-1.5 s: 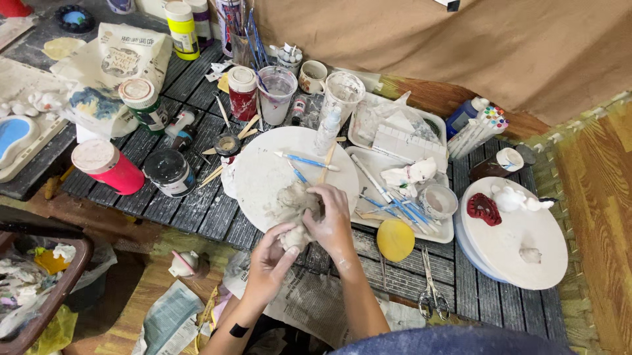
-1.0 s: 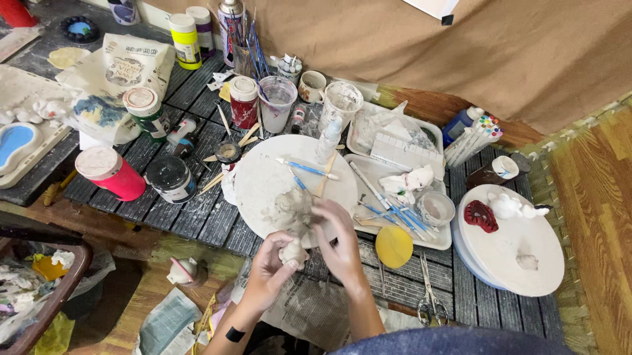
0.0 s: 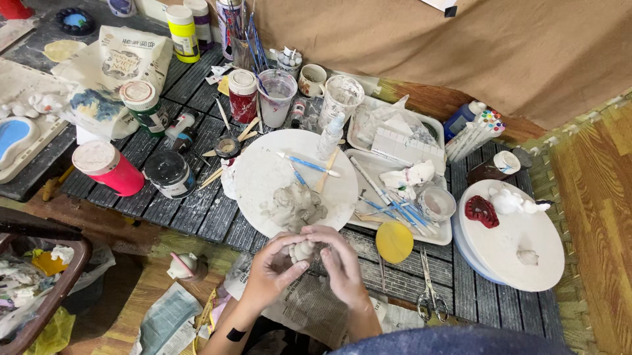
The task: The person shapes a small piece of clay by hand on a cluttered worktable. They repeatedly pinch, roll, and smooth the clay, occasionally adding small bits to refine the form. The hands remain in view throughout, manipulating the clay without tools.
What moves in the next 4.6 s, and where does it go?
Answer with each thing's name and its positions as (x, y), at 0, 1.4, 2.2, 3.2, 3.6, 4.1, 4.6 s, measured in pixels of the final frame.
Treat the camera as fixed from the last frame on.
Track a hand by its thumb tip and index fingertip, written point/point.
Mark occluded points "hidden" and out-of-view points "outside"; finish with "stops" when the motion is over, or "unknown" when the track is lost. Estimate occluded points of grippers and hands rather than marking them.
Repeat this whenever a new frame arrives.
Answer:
small gray clay figurine: (301, 249) (298, 247) (310, 267) (311, 247) (315, 252) (307, 257) (308, 260)
left hand: (306, 267)/(306, 241) (302, 258)/(291, 241) (309, 283)/(309, 252) (300, 264)/(311, 241) (310, 267)/(319, 249) (307, 270)/(305, 246) (306, 271)/(306, 246)
right hand: (319, 248)/(308, 235) (309, 256)/(310, 240) (322, 270)/(324, 257) (318, 262)/(326, 242) (322, 262)/(330, 245) (327, 254)/(324, 242) (324, 258)/(322, 247)

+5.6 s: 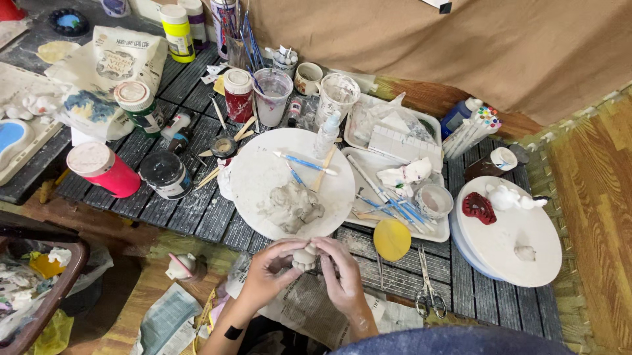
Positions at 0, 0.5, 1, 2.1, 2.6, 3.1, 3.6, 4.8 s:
small gray clay figurine: (305, 257) (305, 262) (306, 258) (294, 253) (271, 240) (278, 242) stops
left hand: (301, 271)/(303, 244) (300, 274)/(305, 247) (298, 265)/(311, 244) (278, 249)/(304, 249) (258, 236)/(279, 230) (271, 242)/(285, 230) (279, 251)/(284, 226) (284, 252)/(280, 229)
right hand: (324, 256)/(317, 241) (328, 257)/(315, 246) (319, 253)/(315, 247) (324, 235)/(319, 231) (287, 238)/(286, 227) (303, 223)/(300, 219) (301, 234)/(303, 225) (298, 196)/(300, 182)

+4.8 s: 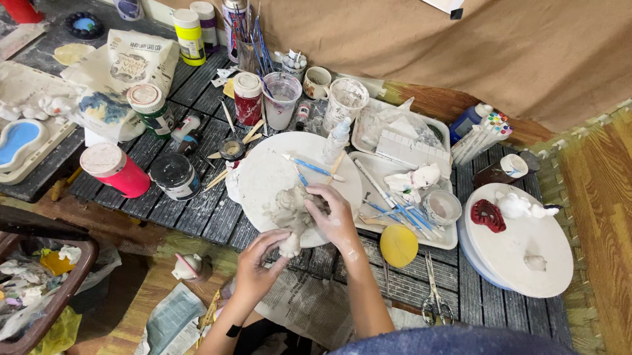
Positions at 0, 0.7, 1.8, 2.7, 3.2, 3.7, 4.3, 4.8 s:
small gray clay figurine: (289, 245) (291, 243) (343, 230) (323, 234) (318, 235) stops
left hand: (291, 258)/(288, 235) (291, 258)/(290, 232) (334, 240)/(341, 220) (328, 242)/(328, 227) (324, 243)/(323, 226) (321, 245)/(321, 227) (321, 245)/(318, 224) (322, 246)/(319, 231)
right hand: (306, 201)/(308, 188) (306, 235)/(299, 223) (352, 235)/(353, 221) (333, 247)/(335, 231) (328, 247)/(332, 228) (322, 236)/(322, 222) (333, 235)/(327, 225) (335, 236)/(327, 229)

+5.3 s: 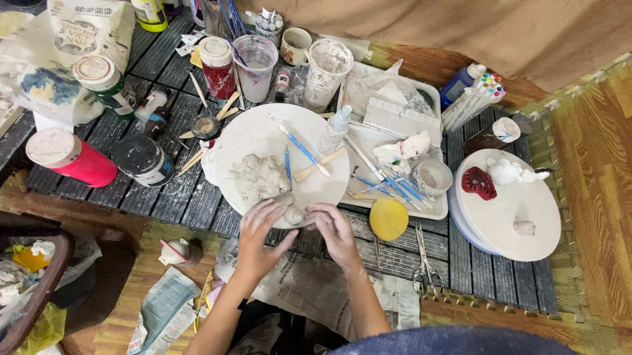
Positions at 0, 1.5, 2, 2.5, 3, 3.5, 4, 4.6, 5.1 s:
small gray clay figurine: (293, 214) (311, 229) (316, 234) (310, 236) (308, 237) (309, 237) (314, 248) (311, 251) (309, 247)
left hand: (295, 234)/(283, 208) (318, 241)/(304, 218) (316, 250)/(308, 221) (310, 252)/(307, 230) (312, 252)/(297, 233) (315, 251)/(305, 226) (319, 265)/(313, 237) (319, 268)/(313, 243) (302, 248)/(308, 228)
right hand: (313, 220)/(310, 207) (333, 229)/(330, 215) (327, 236)/(324, 222) (316, 247)/(323, 230) (319, 246)/(322, 237) (323, 247)/(325, 229) (324, 253)/(326, 238) (322, 252)/(322, 239) (320, 252)/(321, 238)

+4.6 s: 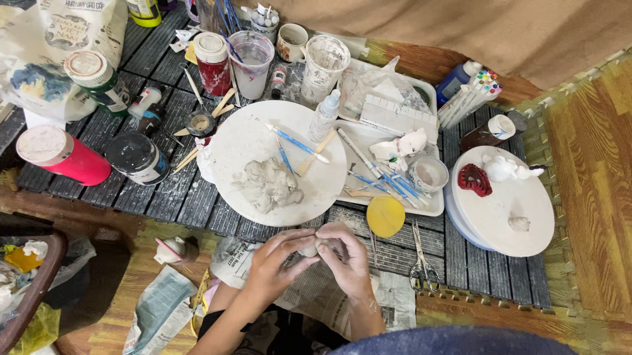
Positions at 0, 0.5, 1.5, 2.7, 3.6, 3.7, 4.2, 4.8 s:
small gray clay figurine: (309, 247) (306, 242) (307, 242) (307, 238) (306, 237) (306, 237) (302, 233) (300, 237)
left hand: (317, 264)/(311, 239) (299, 244)/(305, 223) (298, 241)/(306, 222) (308, 248)/(306, 224) (310, 250)/(306, 226) (311, 251)/(305, 225) (311, 246)/(301, 221) (288, 232)/(304, 220)
right hand: (320, 247)/(320, 234) (318, 248)/(319, 233) (324, 244)/(324, 227) (317, 253)/(326, 230) (318, 256)/(325, 234) (316, 256)/(321, 235) (323, 246)/(327, 224) (307, 237)/(310, 220)

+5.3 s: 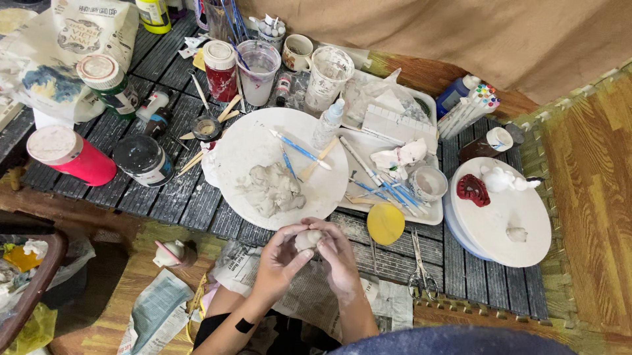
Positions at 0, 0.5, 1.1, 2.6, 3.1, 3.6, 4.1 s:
small gray clay figurine: (308, 241) (314, 245) (319, 244) (316, 244) (318, 244) (318, 248) (323, 253)
left hand: (309, 252)/(308, 228) (312, 259)/(313, 230) (319, 260)/(314, 232) (317, 262)/(312, 233) (318, 260)/(313, 230) (303, 241)/(324, 239) (308, 244)/(327, 245)
right hand: (320, 245)/(314, 229) (327, 247)/(312, 227) (332, 243)/(313, 229) (331, 243)/(312, 228) (344, 242)/(318, 227) (335, 242)/(326, 234) (336, 245)/(326, 238)

